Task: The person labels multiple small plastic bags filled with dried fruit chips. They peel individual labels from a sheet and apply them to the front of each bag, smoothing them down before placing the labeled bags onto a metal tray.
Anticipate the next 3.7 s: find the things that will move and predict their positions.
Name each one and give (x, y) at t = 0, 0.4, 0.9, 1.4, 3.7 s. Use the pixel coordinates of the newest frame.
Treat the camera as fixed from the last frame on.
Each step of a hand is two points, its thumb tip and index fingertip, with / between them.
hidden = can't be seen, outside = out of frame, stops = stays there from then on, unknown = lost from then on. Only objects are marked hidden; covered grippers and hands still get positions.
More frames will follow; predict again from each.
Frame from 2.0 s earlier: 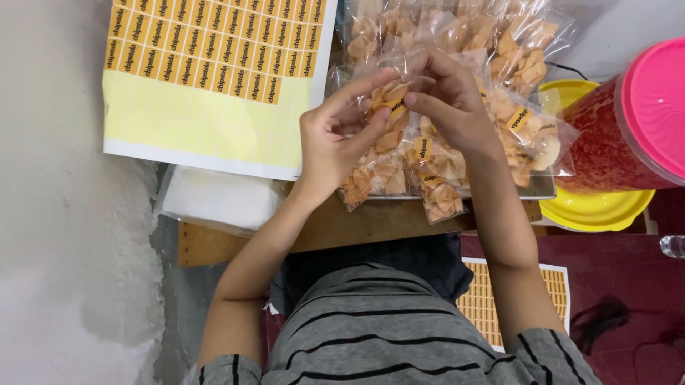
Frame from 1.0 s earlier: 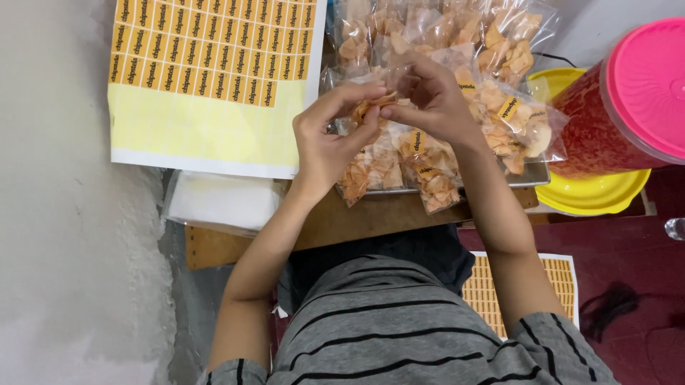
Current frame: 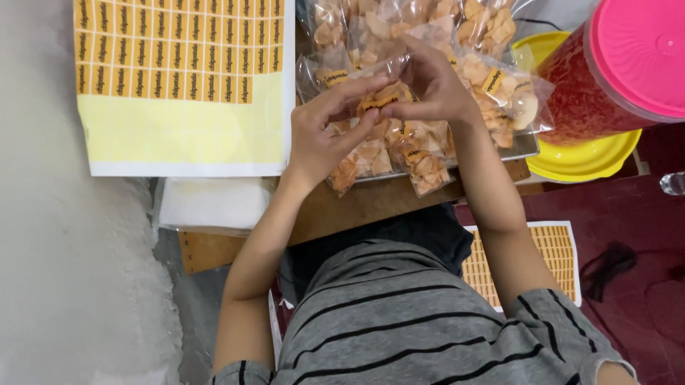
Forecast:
small clear bag of chips: (380, 98) (378, 95) (367, 90) (362, 90) (364, 72)
left hand: (378, 112)/(381, 84) (375, 109)/(376, 79) (368, 105)/(362, 63) (366, 103)/(361, 67) outside
right hand: (379, 109)/(386, 85) (380, 97)/(373, 72) (377, 90)/(379, 78) (371, 92)/(369, 77) outside

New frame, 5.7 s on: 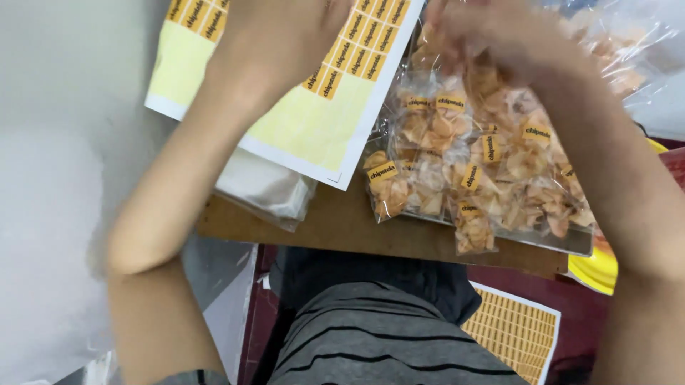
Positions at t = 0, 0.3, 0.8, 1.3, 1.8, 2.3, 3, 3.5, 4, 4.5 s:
small clear bag of chips: (432, 51) (432, 51) (432, 51) (432, 51) (432, 51) (472, 108) (465, 96) (459, 105) (439, 121) (429, 124)
sheet of orange labels: (294, 91) (277, 53) (291, 45) (290, 45) (279, 40) (290, 49) stops
orange chipstela label: hidden hidden (372, 60) (385, 59) (402, 57) (425, 55) (482, 154) (470, 168) (503, 104) (462, 129)
right hand: (454, 51)/(440, 65) (389, 85)/(398, 107) (389, 77)/(386, 74) (382, 75)/(388, 82) (383, 73)/(377, 67) (470, 18)/(457, 22) (523, 56)/(529, 20) (481, 159)/(476, 150) (504, 97)/(525, 104) (463, 128)/(464, 118)

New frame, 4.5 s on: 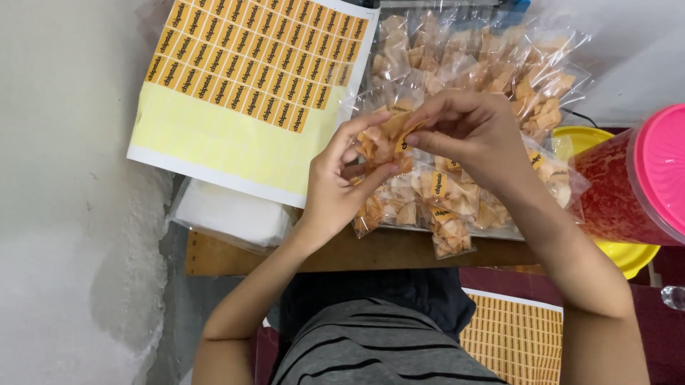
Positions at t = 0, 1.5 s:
orange chipstela label: (406, 139) (387, 142)
right hand: (407, 138)/(405, 130) (395, 144)/(394, 139)

